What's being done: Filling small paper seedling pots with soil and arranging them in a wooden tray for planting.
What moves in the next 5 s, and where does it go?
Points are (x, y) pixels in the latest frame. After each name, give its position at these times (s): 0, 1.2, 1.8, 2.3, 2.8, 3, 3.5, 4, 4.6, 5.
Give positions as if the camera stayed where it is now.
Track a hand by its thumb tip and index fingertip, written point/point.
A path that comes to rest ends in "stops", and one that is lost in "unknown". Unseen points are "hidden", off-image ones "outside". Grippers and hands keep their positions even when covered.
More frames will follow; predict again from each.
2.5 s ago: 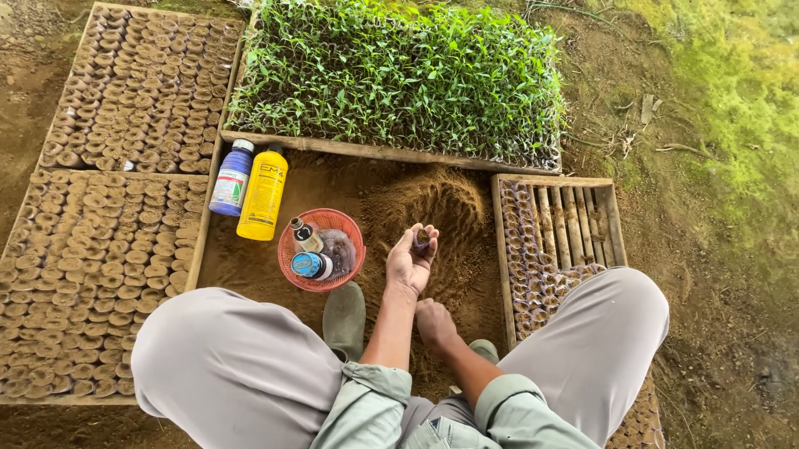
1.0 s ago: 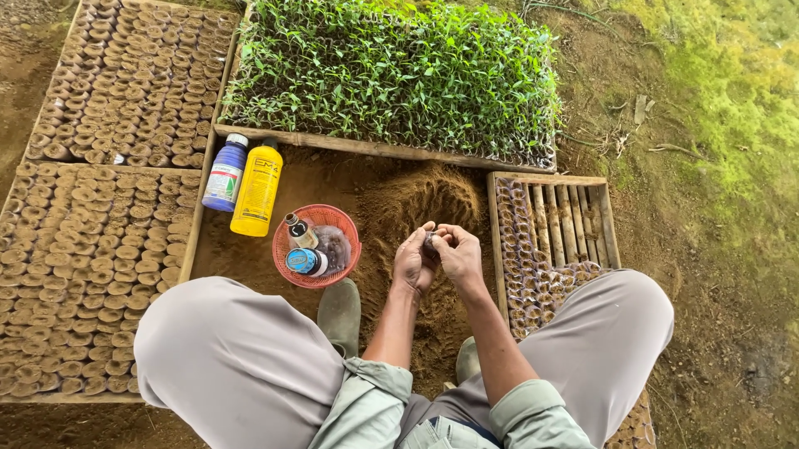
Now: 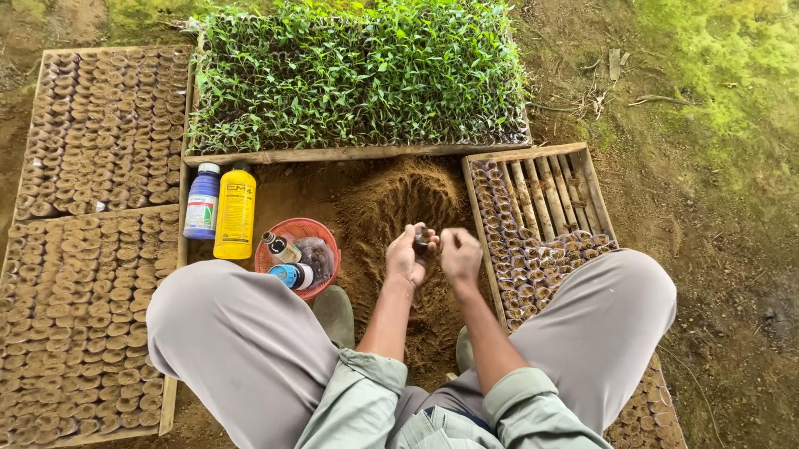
small soil-filled seedling pot: (421, 237) (421, 238) (423, 238) (441, 252) (478, 258) (528, 233) (527, 225) (526, 220) hidden hidden
left hand: (404, 225)/(419, 224) (405, 226)/(416, 223) (410, 223)/(422, 220) (434, 230)/(442, 233) (474, 239)/(478, 248) (490, 235)/(489, 241) (472, 244)/(465, 247) (464, 243)/(459, 245) (435, 249)/(430, 247) (397, 236)/(403, 249)
right hand: (442, 238)/(438, 239) (431, 229)/(423, 224) (416, 223)/(421, 213) (446, 239)/(442, 229) (490, 242)/(484, 241) (530, 227)/(526, 225) (535, 218)/(530, 219) (528, 216)/(519, 213) (533, 207)/(528, 202) (425, 234)/(425, 238)

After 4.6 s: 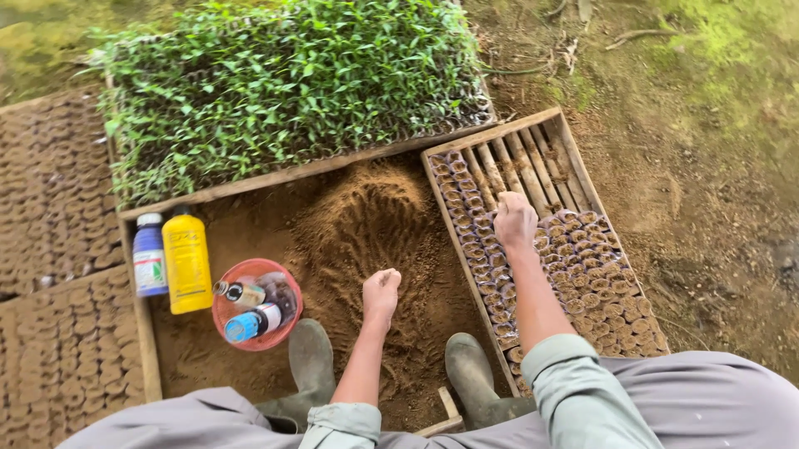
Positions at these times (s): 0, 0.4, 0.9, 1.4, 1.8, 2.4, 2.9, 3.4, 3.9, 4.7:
small translucent seedling pot sleeve: hidden hidden hidden hidden (259, 284) (258, 287) (326, 266) (356, 252) (368, 251) (369, 252)
left hand: (398, 275)/(394, 271) (351, 274)/(361, 285) (326, 296)/(333, 293) (309, 301)/(318, 298) (317, 297)/(326, 296) (245, 295)/(273, 291) (324, 267)/(324, 262) (353, 270)/(348, 254) (363, 257)/(342, 242) (374, 265)/(376, 262)
right hand: (499, 205)/(494, 200) (384, 261)/(386, 264) (282, 270)/(286, 272) (263, 295)/(267, 288) (265, 285)/(266, 289) (266, 292)/(266, 295) (324, 267)/(321, 267) (362, 252)/(361, 259) (375, 246)/(379, 251) (376, 248)/(379, 250)

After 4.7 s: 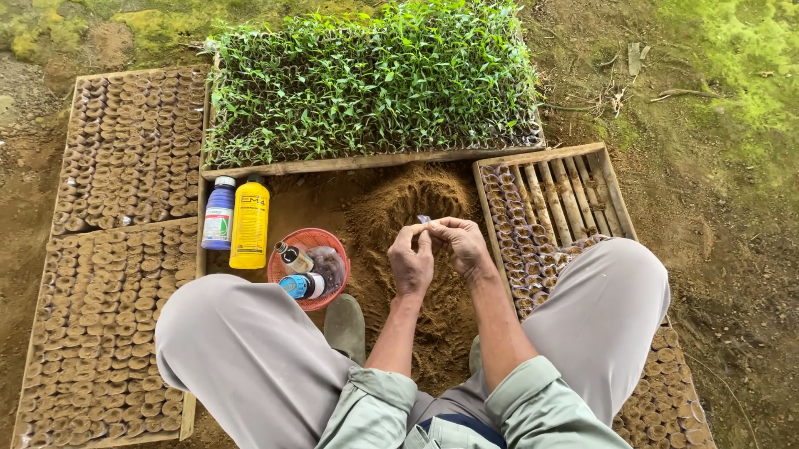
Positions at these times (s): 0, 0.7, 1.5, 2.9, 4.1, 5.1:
small translucent seedling pot sleeve: (423, 222) (421, 227) (416, 233) (409, 238) stops
left hand: (427, 232)/(429, 229) (421, 236)/(425, 234) (410, 231)/(414, 237) (407, 243)/(406, 246) stops
right hand: (429, 221)/(430, 224) (425, 231)/(425, 230) (421, 229)/(422, 234) (411, 240)/(413, 239) (425, 241)/(425, 234) (433, 258)/(439, 259)

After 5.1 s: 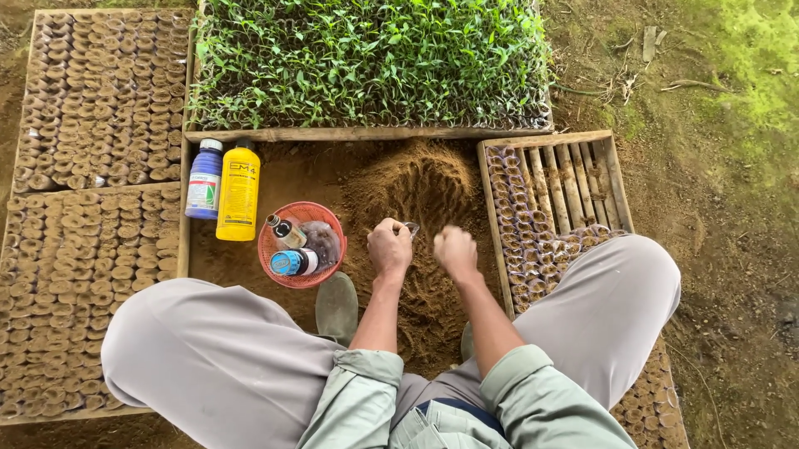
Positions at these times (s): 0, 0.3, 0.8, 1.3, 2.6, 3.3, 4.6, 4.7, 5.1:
left hand: (405, 231)/(409, 232) (407, 232)/(410, 232) (406, 231)/(410, 231) (410, 232)/(412, 233) (413, 230)/(414, 230) (414, 229)/(416, 229) (414, 216)/(415, 215) stops
right hand: (432, 244)/(437, 244) (411, 300)/(425, 289) (432, 236)/(430, 232) (421, 231)/(407, 222) (428, 223)/(423, 217) (429, 236)/(425, 228) (428, 223)/(417, 216) (426, 225)/(418, 222) (429, 226)/(426, 222)

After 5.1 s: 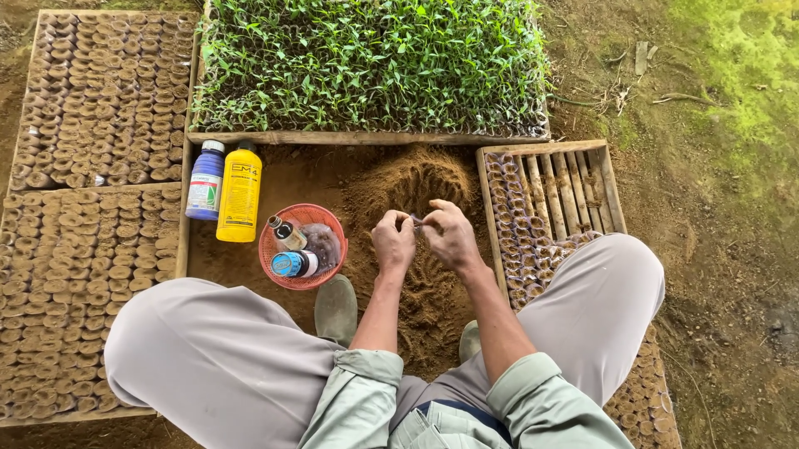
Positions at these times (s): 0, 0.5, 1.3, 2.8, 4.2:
small translucent seedling pot sleeve: (417, 223) (413, 223) (416, 226) (419, 229) (404, 238)
left hand: (412, 221)/(414, 221) (409, 223)/(412, 223) (414, 225)/(416, 225) (398, 227)/(412, 233) (391, 226)/(398, 221)
right hand: (428, 229)/(426, 225) (443, 266)/(445, 257) (427, 229)/(417, 219) (424, 231)/(426, 227) (416, 230)/(408, 222)

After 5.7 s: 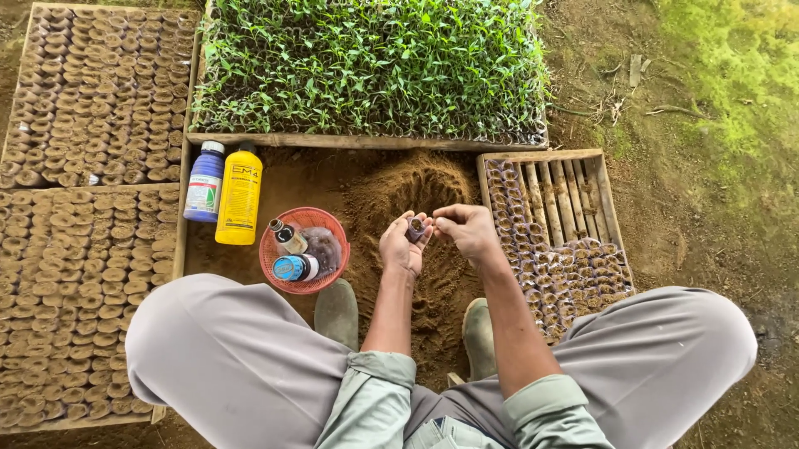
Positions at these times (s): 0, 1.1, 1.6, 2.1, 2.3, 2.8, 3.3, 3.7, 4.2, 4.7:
right hand: (437, 221)/(434, 213) (416, 297)/(423, 283) (433, 270)/(429, 265) (420, 226)/(412, 217) (417, 224)/(409, 217) (417, 302)/(433, 283) (432, 298)/(430, 299) (445, 236)/(446, 228) (423, 218)/(415, 215) (431, 210)/(427, 210)

